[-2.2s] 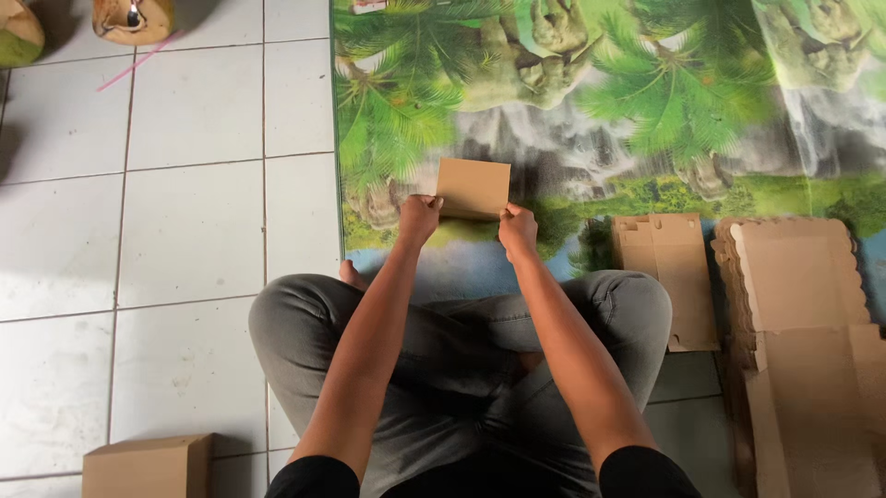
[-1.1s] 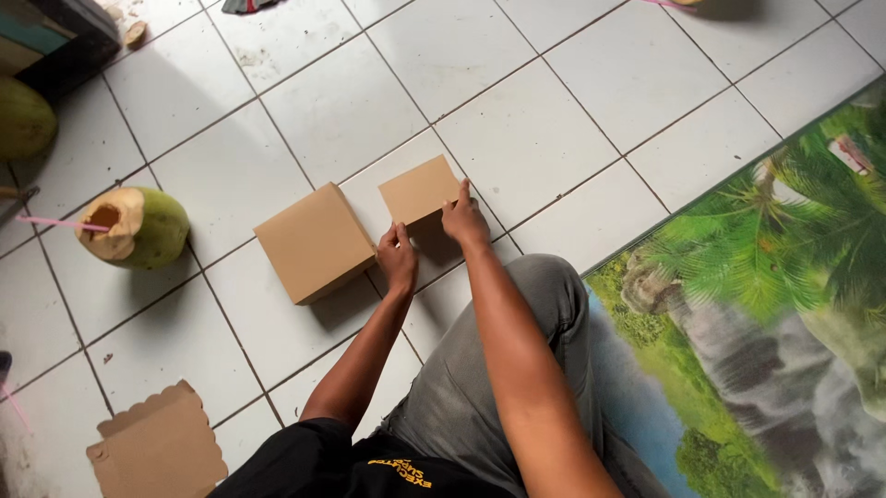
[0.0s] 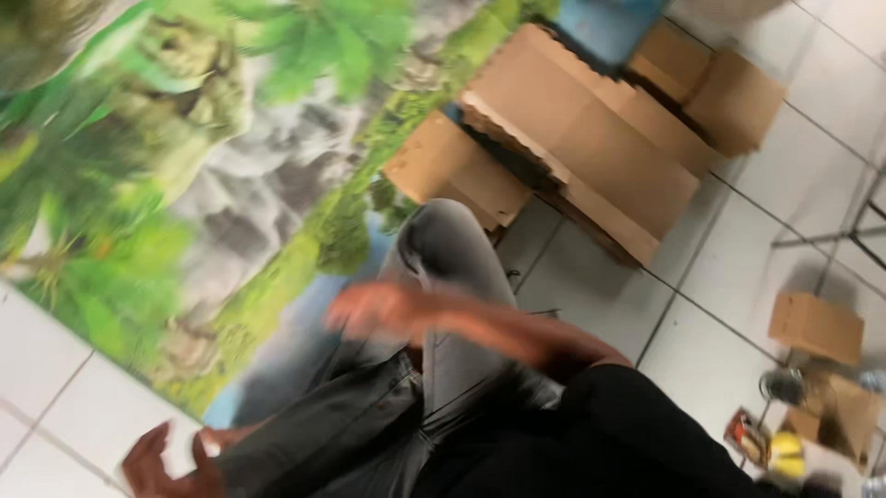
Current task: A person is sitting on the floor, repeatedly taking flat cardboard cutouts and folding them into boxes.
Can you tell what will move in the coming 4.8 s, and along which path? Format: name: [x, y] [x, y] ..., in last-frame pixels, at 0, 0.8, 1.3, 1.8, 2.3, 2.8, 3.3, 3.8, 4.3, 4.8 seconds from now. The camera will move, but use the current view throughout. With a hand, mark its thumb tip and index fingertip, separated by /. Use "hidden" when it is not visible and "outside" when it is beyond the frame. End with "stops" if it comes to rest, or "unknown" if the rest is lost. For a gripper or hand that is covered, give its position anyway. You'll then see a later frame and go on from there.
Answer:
scalloped cardboard box cutout: [584, 136] [627, 185] [593, 211] [617, 226] [602, 240] [614, 235] [607, 234] [597, 237] stops
left hand: [195, 431]/[170, 428] [560, 287]/[567, 257] [544, 296]/[551, 273] [530, 306]/[553, 266] [529, 313]/[546, 297] [530, 315]/[547, 297] [546, 299]/[555, 276] [540, 298]/[557, 273] [533, 293]/[562, 266] [534, 285]/[563, 261]
right hand: [361, 322]/[333, 316] [595, 246]/[596, 224] [567, 262]/[556, 257] [560, 289]/[561, 270] [573, 295]/[565, 294] [592, 289]/[590, 290] [563, 313]/[570, 303] [575, 307]/[573, 304] [579, 300]/[571, 296] [577, 301]/[569, 295]

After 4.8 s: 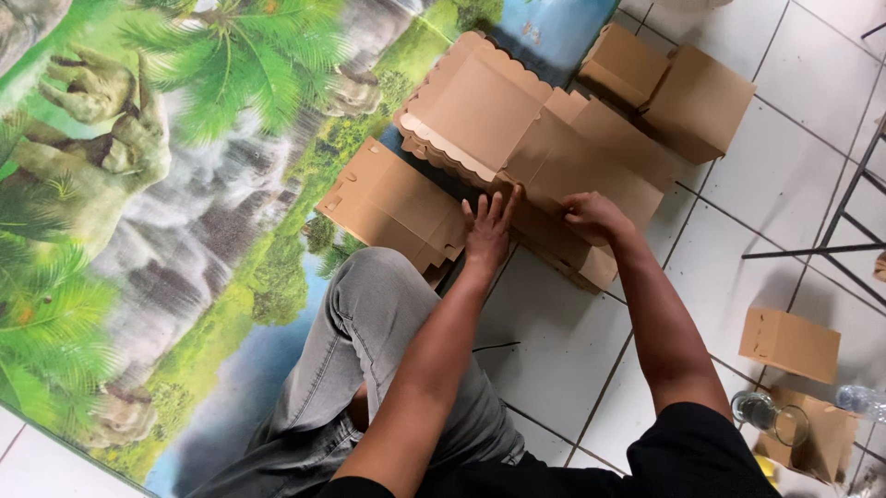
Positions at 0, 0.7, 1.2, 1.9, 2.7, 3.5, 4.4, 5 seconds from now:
scalloped cardboard box cutout: [533, 144] [534, 144] [535, 142] [536, 140] [535, 141] [577, 97] [7, 303] [58, 334]
left hand: [505, 231]/[519, 189] [500, 226]/[513, 179] [495, 231]/[506, 185] [496, 223]/[510, 180] [495, 227]/[504, 190] [517, 251]/[502, 206] [61, 412]/[56, 401] [204, 394]/[180, 372]
right hand: [569, 215]/[559, 210] [568, 219]/[561, 216] [570, 217]/[562, 213] [572, 215]/[564, 214] [567, 216]/[561, 212] [630, 155]/[662, 165] [90, 362]/[49, 330] [196, 314]/[190, 300]

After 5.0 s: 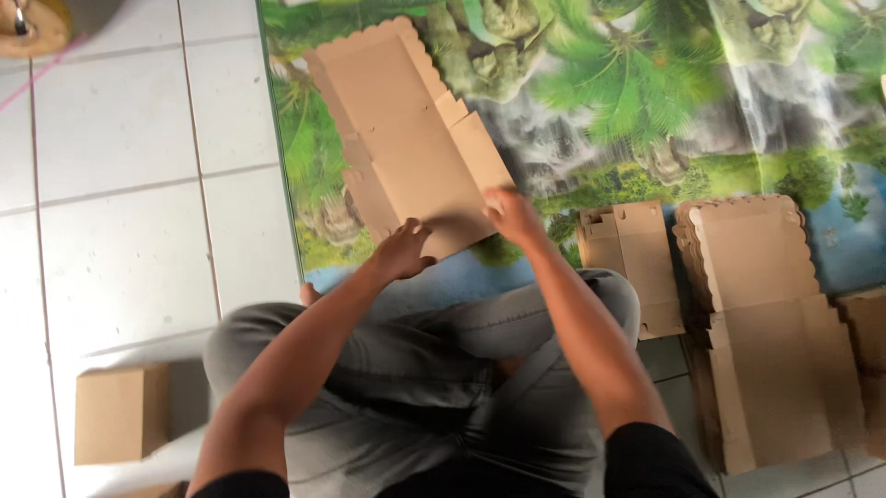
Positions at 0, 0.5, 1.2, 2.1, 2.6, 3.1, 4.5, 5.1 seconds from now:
left hand: [434, 261]/[429, 232] [400, 263]/[397, 227] [391, 220]/[389, 195] [380, 201]/[363, 193] [387, 216]/[361, 194] [440, 222]/[432, 192] [452, 215]/[440, 188] [360, 187]/[317, 168]
right hand: [485, 208]/[485, 195] [462, 250]/[451, 231] [475, 211]/[504, 191] [363, 266]/[375, 230] [437, 233]/[462, 207] [469, 225]/[492, 199] [472, 214]/[483, 186] [449, 216]/[453, 179]

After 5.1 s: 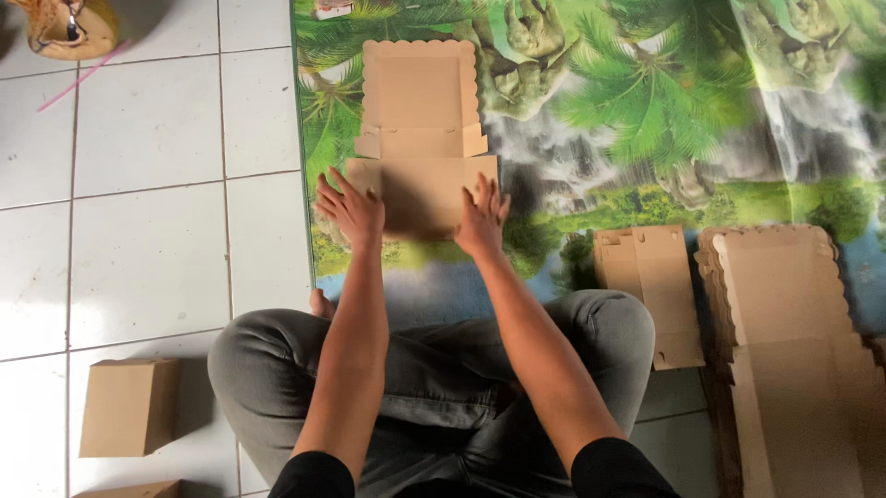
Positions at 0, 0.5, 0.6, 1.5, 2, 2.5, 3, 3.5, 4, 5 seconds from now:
scalloped cardboard box cutout: [421, 141] [422, 163] [425, 164] [419, 170] [430, 232] [426, 245] stops
left hand: [372, 191]/[331, 170] [374, 167]/[350, 136] [365, 166]/[338, 131] [375, 189]/[374, 175] [362, 239]/[388, 219] [424, 238]/[408, 209] [400, 244]/[394, 207] [424, 234]/[384, 198] [462, 211]/[461, 183] [381, 209]/[366, 185]
right hand: [457, 226]/[464, 190] [444, 251]/[441, 235] [439, 264]/[439, 234] [455, 235]/[475, 181] [511, 198]/[521, 196] [428, 245]/[440, 217] [378, 199]/[405, 183] [464, 197]/[472, 172] [462, 189]/[476, 173] [385, 201]/[394, 184]

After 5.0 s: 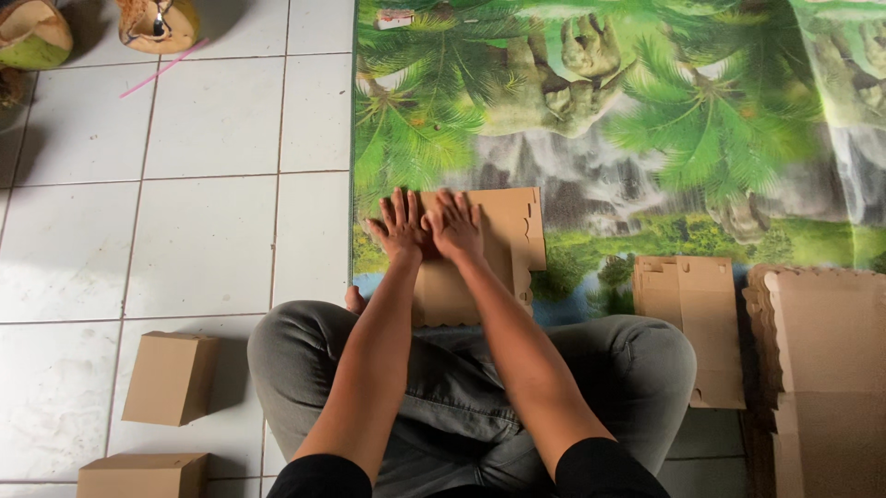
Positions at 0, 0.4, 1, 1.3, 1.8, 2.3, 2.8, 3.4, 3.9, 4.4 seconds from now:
scalloped cardboard box cutout: [465, 252] [468, 257] [470, 252] [469, 256] [465, 254] [470, 252] [471, 255] [468, 255] [483, 234] [485, 209]
left hand: [422, 218]/[409, 194] [446, 216]/[427, 192] [449, 211]/[431, 188] [421, 212]/[403, 190] [419, 209]/[400, 188] [420, 208]/[400, 187] [450, 226]/[448, 210] [452, 228]/[448, 214] [437, 234]/[448, 222] [448, 215]/[440, 219]
right hand: [428, 211]/[437, 195] [510, 217]/[525, 194] [507, 213]/[525, 188] [491, 217]/[509, 192] [454, 217]/[458, 193] [519, 254]/[548, 237] [504, 279]/[548, 267] [508, 277]/[525, 286] [574, 217]/[561, 226] [519, 229]/[556, 194]

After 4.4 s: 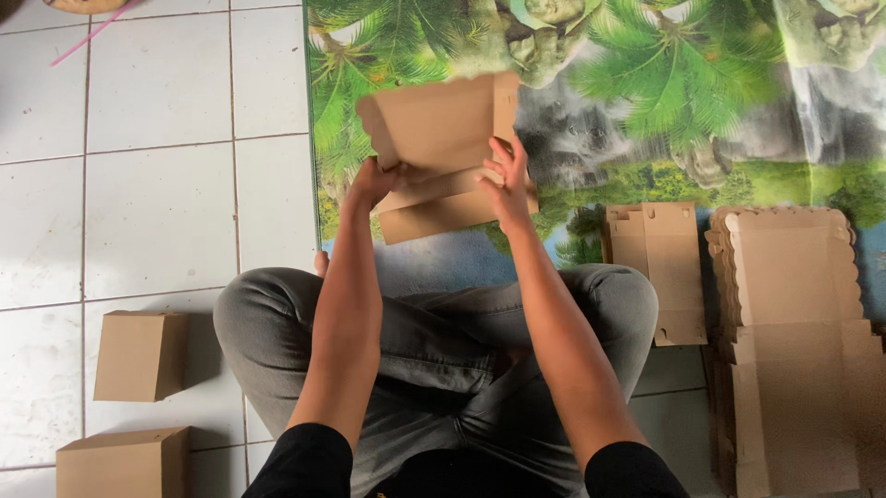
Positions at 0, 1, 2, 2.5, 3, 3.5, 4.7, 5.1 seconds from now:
left hand: [408, 169]/[400, 174] [428, 168]/[424, 148] [422, 186]/[403, 156] [449, 186]/[447, 158] [439, 186]/[417, 166] [434, 192]/[415, 164] [434, 197]/[434, 167] [428, 184]/[405, 161]
right hand: [477, 176]/[512, 138] [450, 182]/[461, 155] [427, 176]/[431, 160] [476, 179]/[483, 158] [474, 180]/[484, 159] [434, 189]/[427, 167] [455, 186]/[470, 165] [450, 188]/[472, 163]

